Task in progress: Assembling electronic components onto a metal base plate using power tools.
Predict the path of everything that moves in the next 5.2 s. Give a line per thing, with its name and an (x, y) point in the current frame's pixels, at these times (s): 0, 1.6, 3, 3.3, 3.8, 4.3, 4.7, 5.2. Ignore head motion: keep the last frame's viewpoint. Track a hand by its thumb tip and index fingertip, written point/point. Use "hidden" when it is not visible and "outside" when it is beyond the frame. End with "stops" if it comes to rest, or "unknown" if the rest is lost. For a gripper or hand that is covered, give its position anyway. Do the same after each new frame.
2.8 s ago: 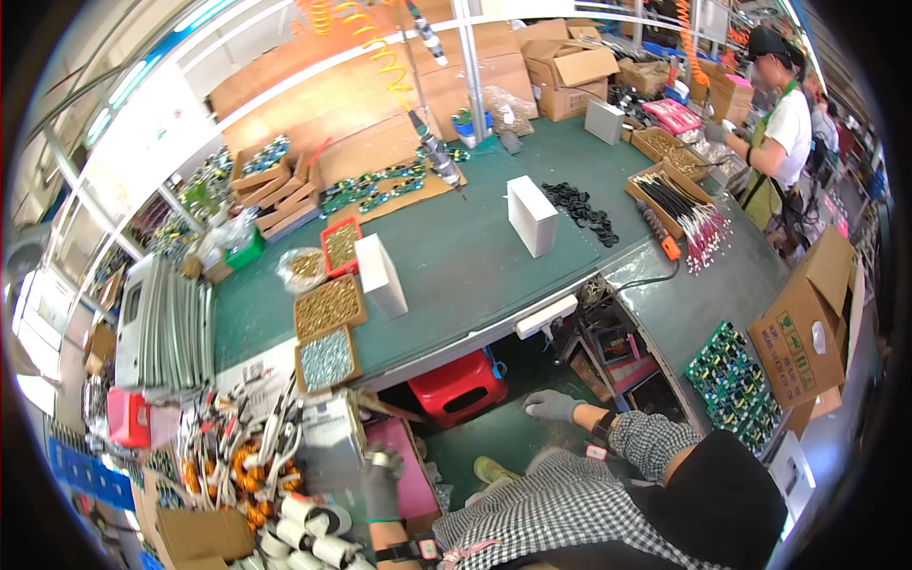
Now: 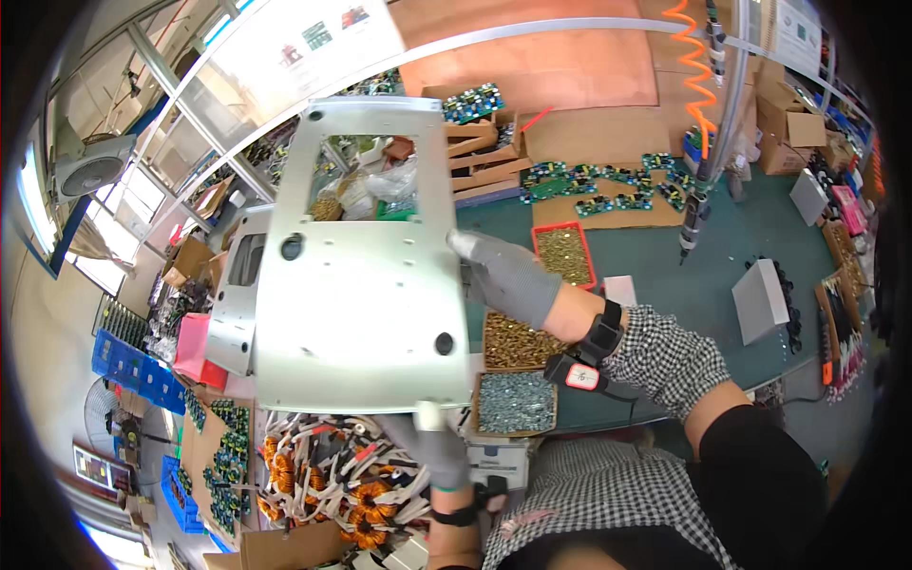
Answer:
silver metal base plate with square cutout: (365, 256) (690, 305) stops
copper toroidal coil with white leads: hidden hidden (358, 515) (599, 424) (750, 444) (708, 446) (687, 348) (679, 324)
left hand: (425, 395)/(382, 375) (460, 460)/(457, 451) outside outside (693, 473)/(683, 454) (647, 492)/(652, 479) (665, 392)/(653, 383) (652, 411)/(640, 396)
right hand: (461, 242)/(441, 243) (713, 235)/(705, 229) (429, 447)/(401, 471) (643, 358)/(594, 373) (786, 439)/(770, 389) (696, 383)/(693, 394) (726, 386)/(715, 388) (686, 235)/(682, 207)

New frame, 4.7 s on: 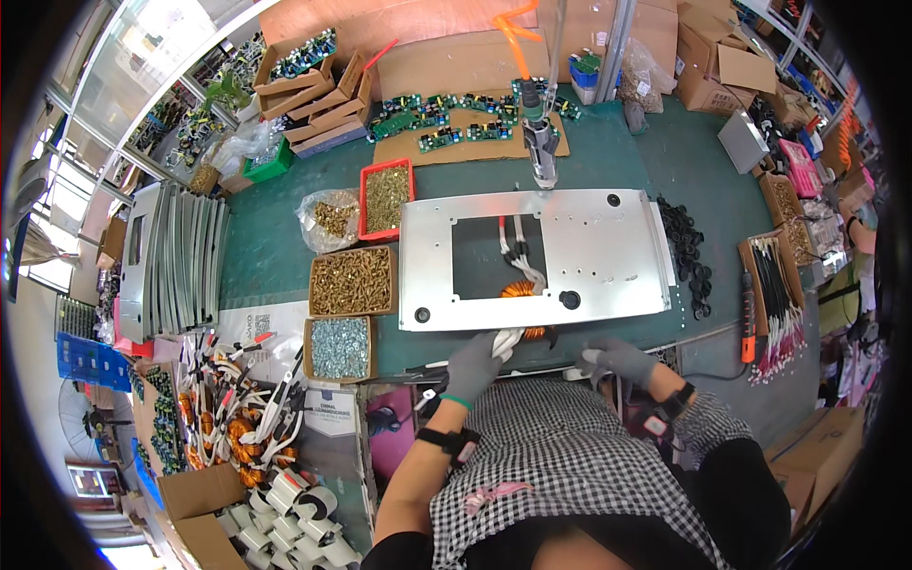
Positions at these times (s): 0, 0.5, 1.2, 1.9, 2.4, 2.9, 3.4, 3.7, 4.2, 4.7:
copper toroidal coil with white leads: (524, 308) (514, 278) stops
pneumatic screwdriver with orange hose: (539, 142) (527, 144) (602, 104) (610, 156) (640, 223) (646, 247) (731, 210) (750, 178) (762, 156) (737, 164)
left hand: (507, 353)/(496, 341) (483, 374)/(473, 356) (334, 234)/(330, 223) (372, 278)/(361, 270) (334, 279)/(337, 274) (289, 290)/(288, 287) (399, 232)/(401, 236) (581, 236)/(586, 235) (620, 247)/(624, 250) (614, 264)/(620, 259)
right hand: (586, 355)/(577, 353) (526, 175)/(525, 142) (624, 129)/(613, 105) (626, 201)/(618, 168) (636, 261)/(628, 227) (638, 288)/(633, 246) (707, 258)/(697, 213) (716, 226)/(709, 185) (733, 203)/(717, 158) (703, 218)/(700, 162)

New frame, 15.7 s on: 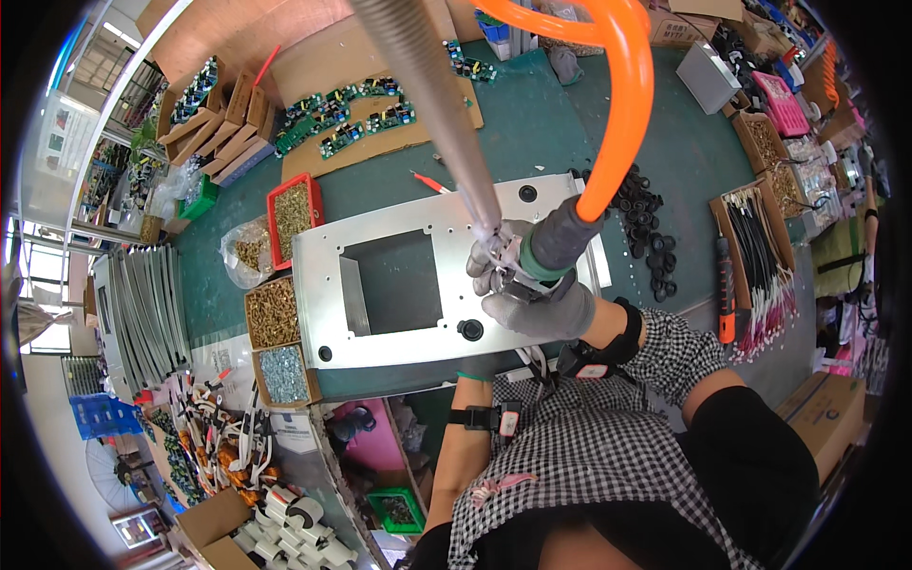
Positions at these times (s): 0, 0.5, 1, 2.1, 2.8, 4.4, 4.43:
pneumatic screwdriver with orange hose: (520, 264) (646, 178) (689, 193) (647, 203) (574, 176) (517, 201) (516, 199)
small brass screw: hidden (560, 277) hidden (524, 269) (487, 231) hidden hidden
right hand: (486, 298)/(474, 263) (583, 220)/(575, 153) (634, 218)/(629, 147) (608, 234)/(588, 147) (516, 207)/(517, 158) (481, 237)/(476, 193) (483, 238)/(478, 188)

